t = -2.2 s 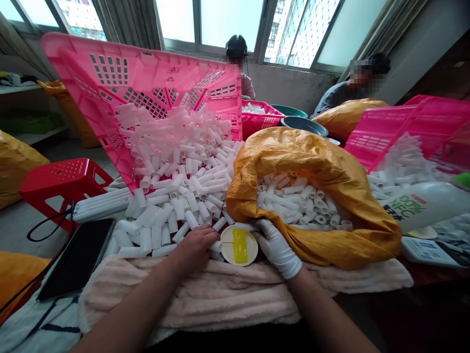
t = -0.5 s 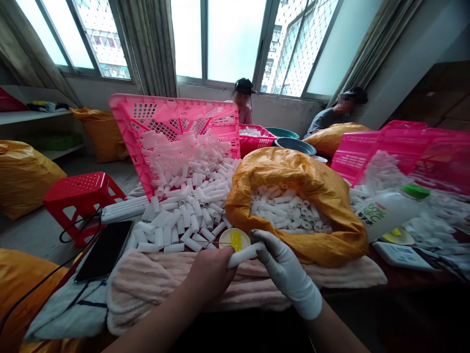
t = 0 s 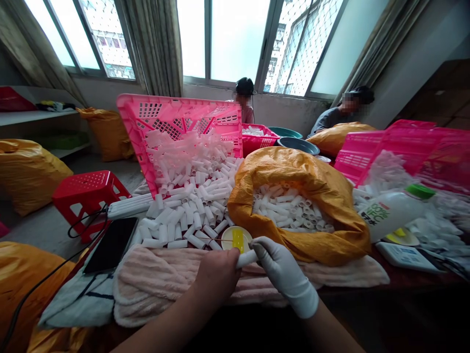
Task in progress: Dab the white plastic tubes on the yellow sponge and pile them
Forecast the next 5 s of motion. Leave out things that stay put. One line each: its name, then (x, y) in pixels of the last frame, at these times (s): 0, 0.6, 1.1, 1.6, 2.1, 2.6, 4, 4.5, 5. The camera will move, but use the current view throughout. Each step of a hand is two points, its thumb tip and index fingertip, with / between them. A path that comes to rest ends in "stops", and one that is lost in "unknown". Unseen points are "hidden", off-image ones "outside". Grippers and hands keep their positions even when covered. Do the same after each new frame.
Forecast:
white plastic tube: (242, 260) (243, 264) (281, 296) hidden hidden hidden hidden hidden hidden
white plastic tube: (252, 256) (249, 261) (291, 295) hidden hidden hidden hidden hidden hidden
white plastic tube: hidden hidden hidden hidden (197, 237) (221, 227) (225, 232) stops
left hand: (236, 264)/(235, 265) (235, 270)/(235, 271) (236, 300)/(242, 290) (191, 243)/(201, 236) (203, 239)/(203, 236) (216, 234)/(220, 228) (217, 236)/(223, 232) stops
right hand: (253, 245)/(250, 250) (249, 241)/(249, 257) (294, 285)/(291, 286) (367, 327)/(364, 330) (274, 206)/(272, 201) (259, 223)/(251, 222) (248, 229)/(242, 225) (248, 229)/(243, 222) (249, 231)/(242, 229)

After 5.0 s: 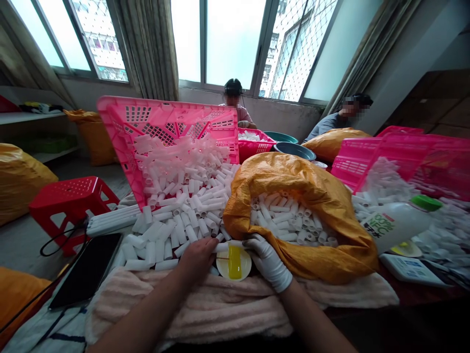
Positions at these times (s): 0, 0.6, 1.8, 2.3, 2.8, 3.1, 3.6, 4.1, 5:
white plastic tube: (237, 243) (242, 252) hidden hidden hidden hidden hidden hidden hidden
white plastic tube: hidden hidden hidden (209, 266) (199, 268) (219, 240) stops
white plastic tube: hidden hidden hidden hidden hidden (246, 241) (236, 239) (238, 242) (238, 243)
left hand: (212, 253)/(218, 247) (221, 259)/(224, 251) (205, 281)/(215, 275) (202, 273)/(209, 262) (204, 275)/(201, 259) (215, 248)/(218, 235) stops
right hand: (247, 247)/(239, 245) (253, 255)/(250, 246) unknown

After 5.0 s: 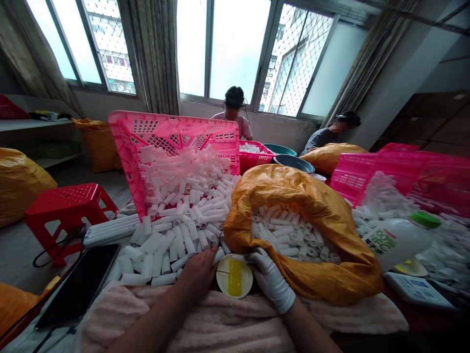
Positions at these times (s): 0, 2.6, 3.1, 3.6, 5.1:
white plastic tube: hidden hidden (247, 265) (237, 257) (237, 258)
left hand: (217, 263)/(219, 250) (210, 273)/(212, 271) (209, 279)/(215, 277) stops
right hand: (249, 261)/(244, 259) (247, 219)/(251, 222) (261, 256)/(253, 252) (243, 258)/(236, 253) (247, 262)/(240, 257)

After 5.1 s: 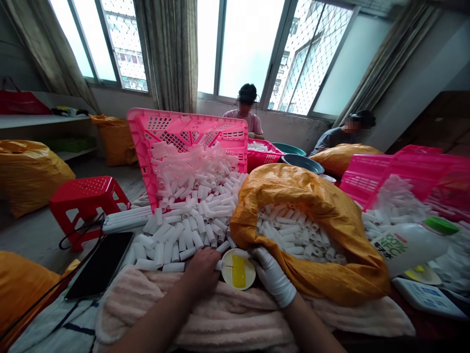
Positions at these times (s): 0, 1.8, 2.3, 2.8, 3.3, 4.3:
left hand: (214, 270)/(217, 268) (212, 253)/(215, 249) (220, 256)/(221, 244) (222, 260)/(223, 247) stops

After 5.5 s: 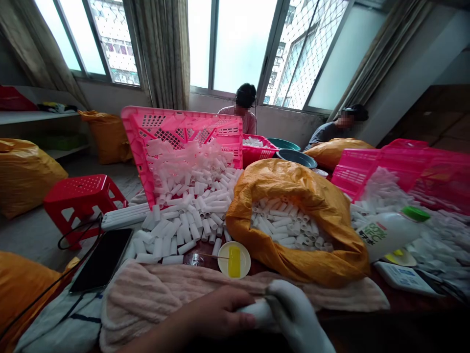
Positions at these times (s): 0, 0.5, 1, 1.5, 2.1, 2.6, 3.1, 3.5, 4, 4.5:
white plastic tube: hidden hidden (217, 250) (220, 253) (220, 255) (219, 255) (220, 253) (222, 251) (236, 273) (248, 316)
white plastic tube: hidden hidden hidden (238, 243) (238, 245) (236, 247) (238, 245) (240, 243) (244, 269) (257, 314)
left hand: (248, 307)/(253, 311) (211, 242)/(216, 243) (215, 255)/(215, 253) (219, 257)/(217, 258) (220, 257)/(216, 259) (219, 258)/(214, 258) (218, 257)/(215, 258) (222, 254)/(221, 250) (235, 275)/(231, 275) (253, 334)/(250, 330)

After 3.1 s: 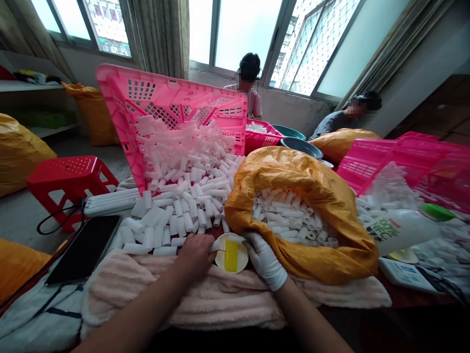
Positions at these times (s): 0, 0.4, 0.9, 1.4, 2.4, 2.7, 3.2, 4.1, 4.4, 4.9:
white plastic tube: (216, 245) (218, 243) (234, 268) (246, 318) hidden hidden hidden hidden hidden hidden
white plastic tube: (236, 237) (239, 237) (243, 264) (256, 316) hidden hidden hidden hidden hidden hidden
left hand: (214, 249)/(211, 250) (218, 247)/(218, 243) (232, 270)/(228, 269) (251, 338)/(248, 331) (199, 228)/(206, 229) (206, 240)/(207, 237) (209, 248)/(211, 249) stops
right hand: (244, 241)/(239, 236) (249, 238)/(247, 230) (243, 245)/(241, 256) (258, 293)/(257, 308) (361, 320)/(350, 308) (281, 226)/(275, 221) (250, 236)/(244, 234) (243, 237)/(235, 233) (243, 240)/(237, 236) (243, 241)/(238, 233)

